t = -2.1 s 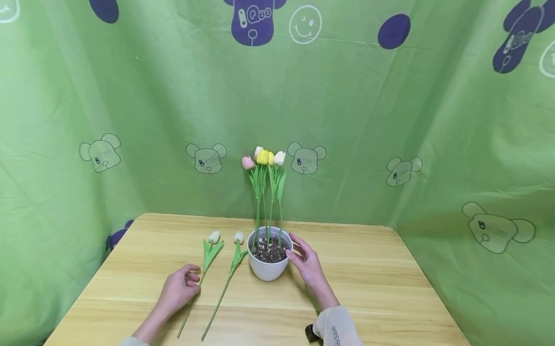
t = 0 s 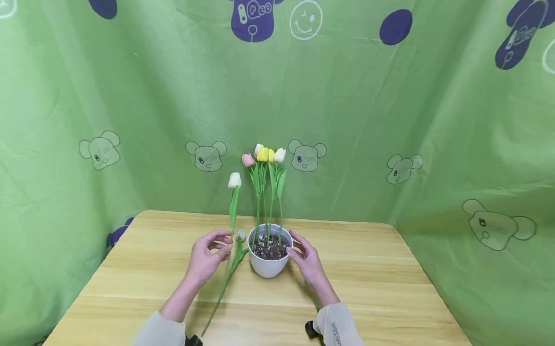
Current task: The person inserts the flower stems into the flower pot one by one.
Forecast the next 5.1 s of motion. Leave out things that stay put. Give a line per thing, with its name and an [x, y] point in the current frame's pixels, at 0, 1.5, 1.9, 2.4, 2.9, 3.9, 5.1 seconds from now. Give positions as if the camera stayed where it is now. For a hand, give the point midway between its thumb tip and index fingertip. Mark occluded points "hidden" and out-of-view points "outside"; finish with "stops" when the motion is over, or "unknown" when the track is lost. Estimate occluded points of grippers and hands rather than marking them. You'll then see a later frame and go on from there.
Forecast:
white artificial tulip: [232, 232] [273, 194] [277, 200] stops
left hand: [247, 239] [291, 204] [298, 209] [300, 214] [300, 216] [299, 217] [295, 214]

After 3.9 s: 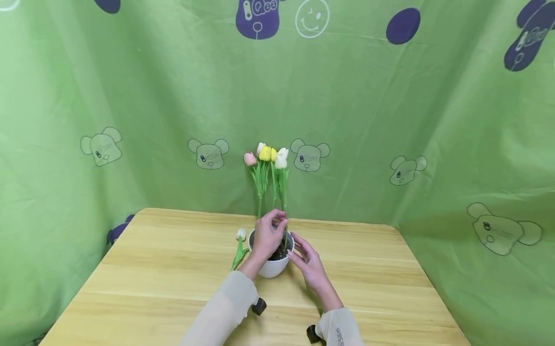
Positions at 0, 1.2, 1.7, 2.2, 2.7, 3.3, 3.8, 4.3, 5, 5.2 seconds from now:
white artificial tulip: [234, 265] [234, 265] [234, 265] [234, 265] [223, 279] [220, 281] [220, 277] [221, 268] [229, 236] [238, 228]
left hand: [301, 218] [297, 214] [269, 219] [243, 260] [243, 280] [238, 282] [235, 277] [234, 268] [240, 242] [246, 233]

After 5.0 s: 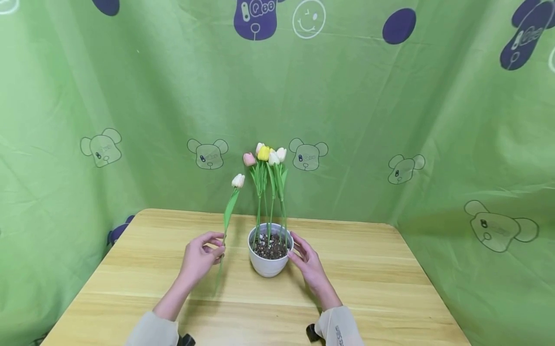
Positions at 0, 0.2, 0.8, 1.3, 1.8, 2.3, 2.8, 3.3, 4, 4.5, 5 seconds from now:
white artificial tulip: [225, 234] [231, 226] [249, 199] [260, 191] [270, 197] [270, 201] [269, 203] [266, 205] [266, 205] [269, 206] [270, 206]
left hand: [240, 241] [246, 233] [263, 212] [277, 203] [283, 211] [282, 215] [281, 218] stops

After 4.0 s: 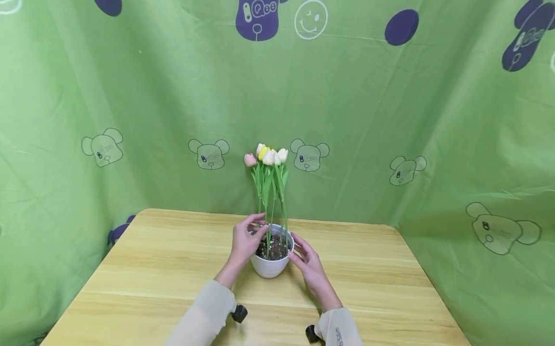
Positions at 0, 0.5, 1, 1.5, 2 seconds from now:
left hand: [280, 220] [284, 220] [283, 221] [280, 221] [266, 229]

